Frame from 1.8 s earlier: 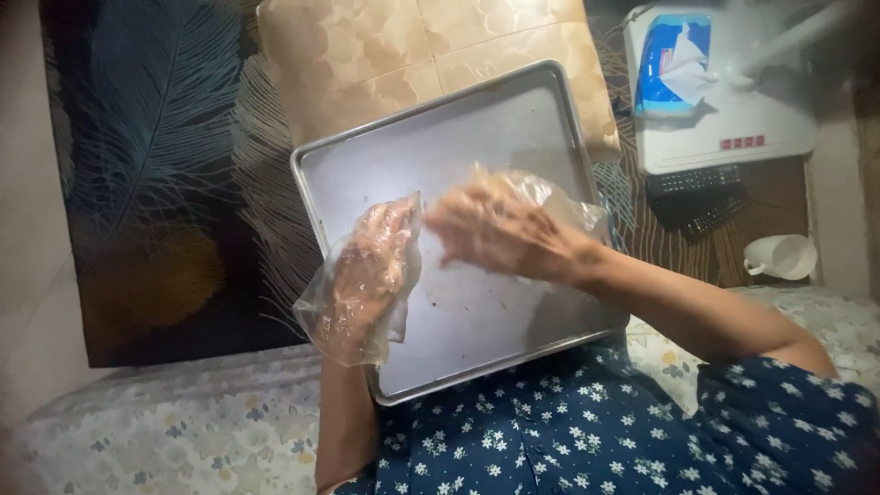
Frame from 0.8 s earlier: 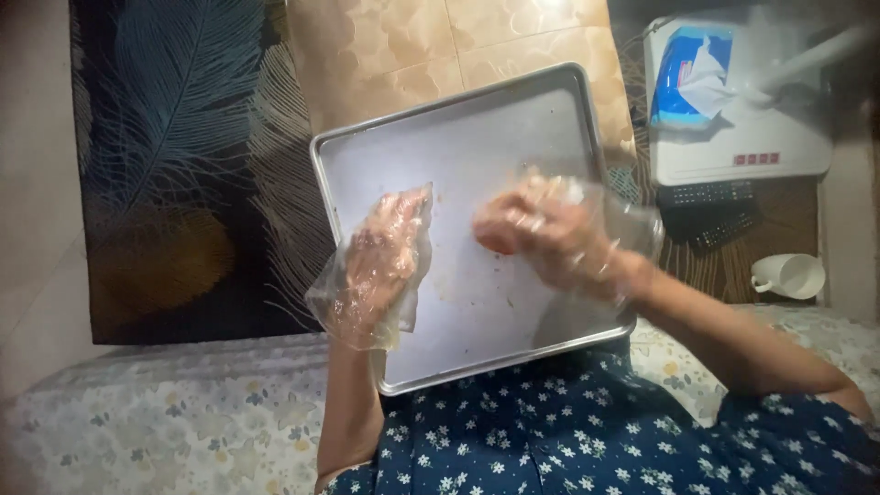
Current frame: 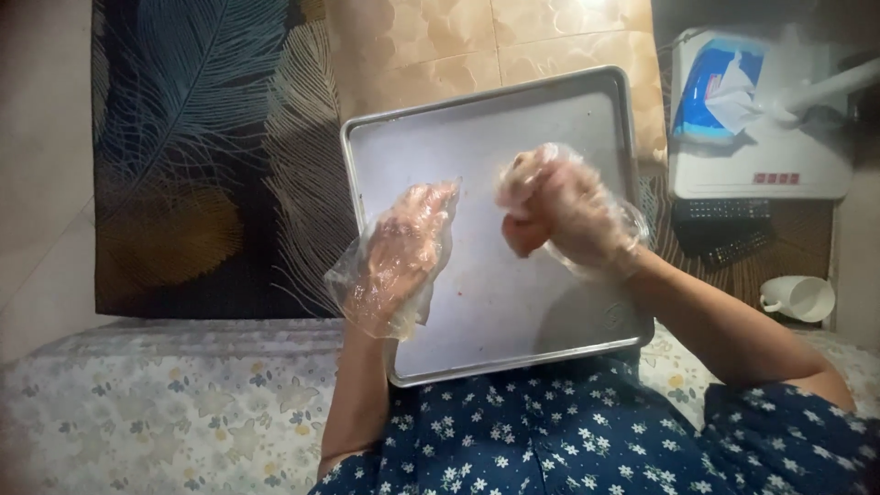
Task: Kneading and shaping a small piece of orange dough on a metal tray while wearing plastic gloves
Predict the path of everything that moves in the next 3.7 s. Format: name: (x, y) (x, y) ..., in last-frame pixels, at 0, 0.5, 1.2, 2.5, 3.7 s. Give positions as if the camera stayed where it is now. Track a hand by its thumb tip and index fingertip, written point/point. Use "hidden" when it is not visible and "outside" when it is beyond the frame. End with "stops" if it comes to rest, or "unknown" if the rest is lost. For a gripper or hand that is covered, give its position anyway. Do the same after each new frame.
orange dough piece: (523, 232) (511, 235) (495, 239) hidden hidden
left hand: (448, 192)/(450, 196) (455, 201)/(451, 212) (446, 206)/(446, 200) (447, 217)/(448, 200) (443, 214)/(452, 197)
right hand: (488, 242)/(488, 225) (506, 264)/(488, 244) (517, 233)/(511, 226) (478, 270)/(467, 263) (468, 248)/(469, 228)

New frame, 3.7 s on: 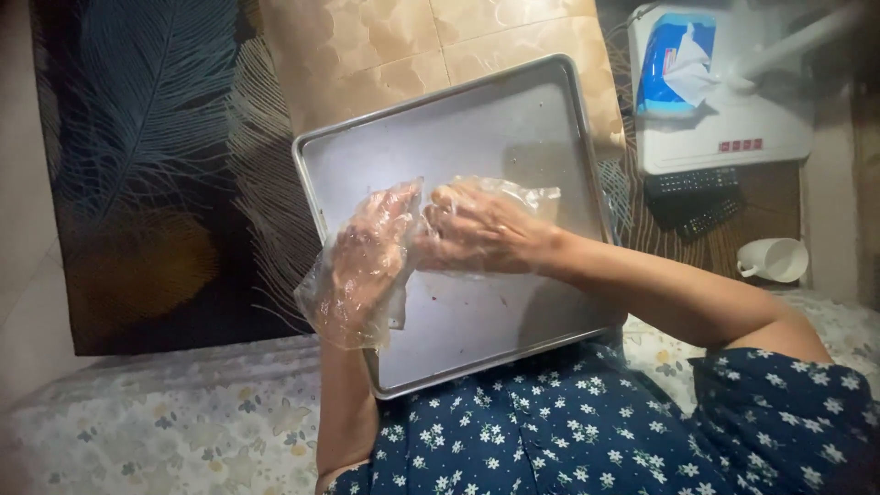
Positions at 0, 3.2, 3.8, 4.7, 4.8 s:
left hand: (406, 223)/(414, 204) (350, 224)/(387, 187) (484, 245)/(481, 210) (512, 221)/(485, 226) (520, 235)/(490, 220)
right hand: (439, 252)/(437, 233) (485, 198)/(461, 223) (500, 222)/(458, 206) (488, 201)/(485, 198) (478, 211)/(479, 191)

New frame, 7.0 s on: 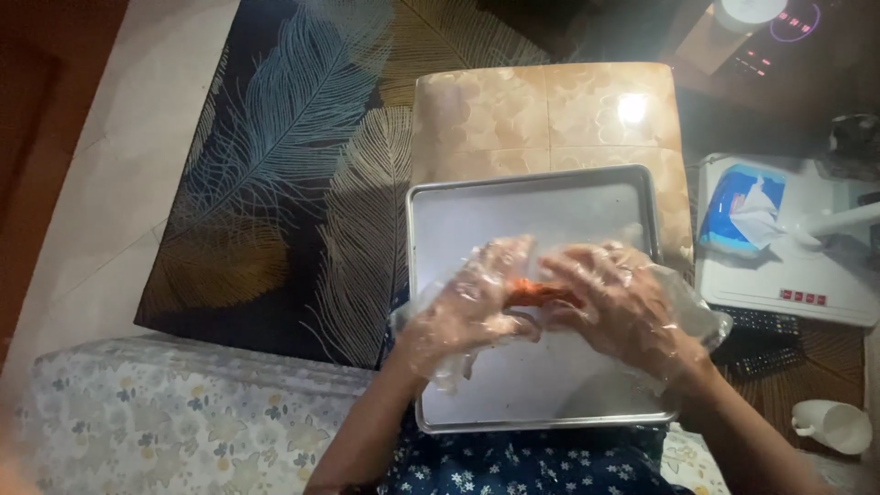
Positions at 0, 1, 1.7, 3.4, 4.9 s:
orange dough piece: (535, 293) (559, 300) hidden (552, 291) hidden
left hand: (547, 349)/(536, 256) (533, 321)/(529, 248) (507, 279)/(509, 239) (537, 326)/(542, 272) (542, 349)/(528, 256)
right hand: (543, 320)/(535, 271) (559, 297)/(550, 288) (544, 290)/(544, 302) (565, 312)/(553, 285) (515, 315)/(504, 294)

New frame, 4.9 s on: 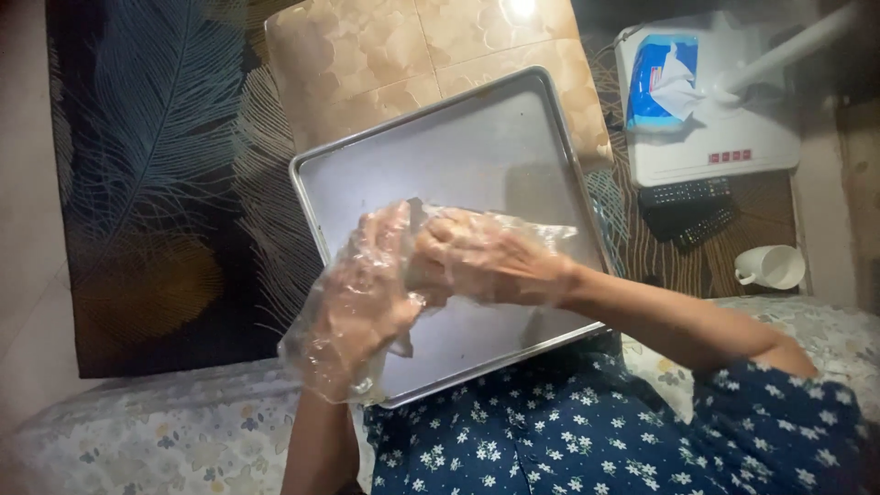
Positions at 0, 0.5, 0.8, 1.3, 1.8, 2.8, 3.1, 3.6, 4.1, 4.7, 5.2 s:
orange dough piece: hidden hidden (455, 253) (449, 281) (449, 281) (449, 281) (449, 281) (434, 275) (418, 270) (449, 224) (450, 255)
left hand: (470, 301)/(431, 206) (414, 256)/(386, 201) (410, 228)/(393, 205) (406, 150)/(370, 120) (436, 188)/(427, 199) (559, 282)/(563, 267) (633, 286)/(646, 278) (417, 236)/(404, 230) (394, 228)/(390, 233) (394, 225)/(394, 229) (395, 233)/(398, 234)
right hand: (438, 271)/(421, 252) (414, 264)/(418, 250) (449, 242)/(439, 249) (442, 290)/(439, 265) (476, 173)/(445, 170) (411, 207)/(409, 130) (408, 230)/(391, 167) (428, 306)/(423, 277) (436, 231)/(439, 254) (441, 256)/(444, 264) (463, 287)/(472, 286)

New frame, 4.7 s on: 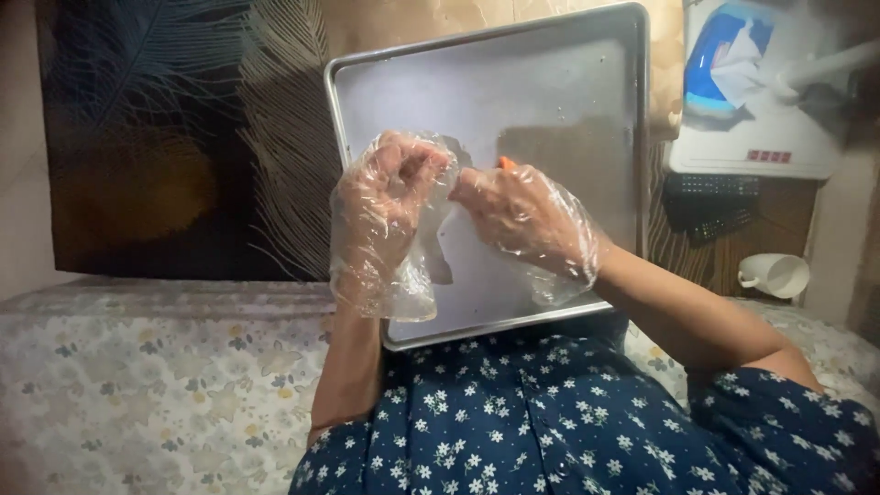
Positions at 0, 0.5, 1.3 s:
orange dough piece: (506, 166) (500, 202) (494, 176)
right hand: (475, 203)/(477, 212) (494, 240)/(502, 240) (498, 171)/(488, 156)

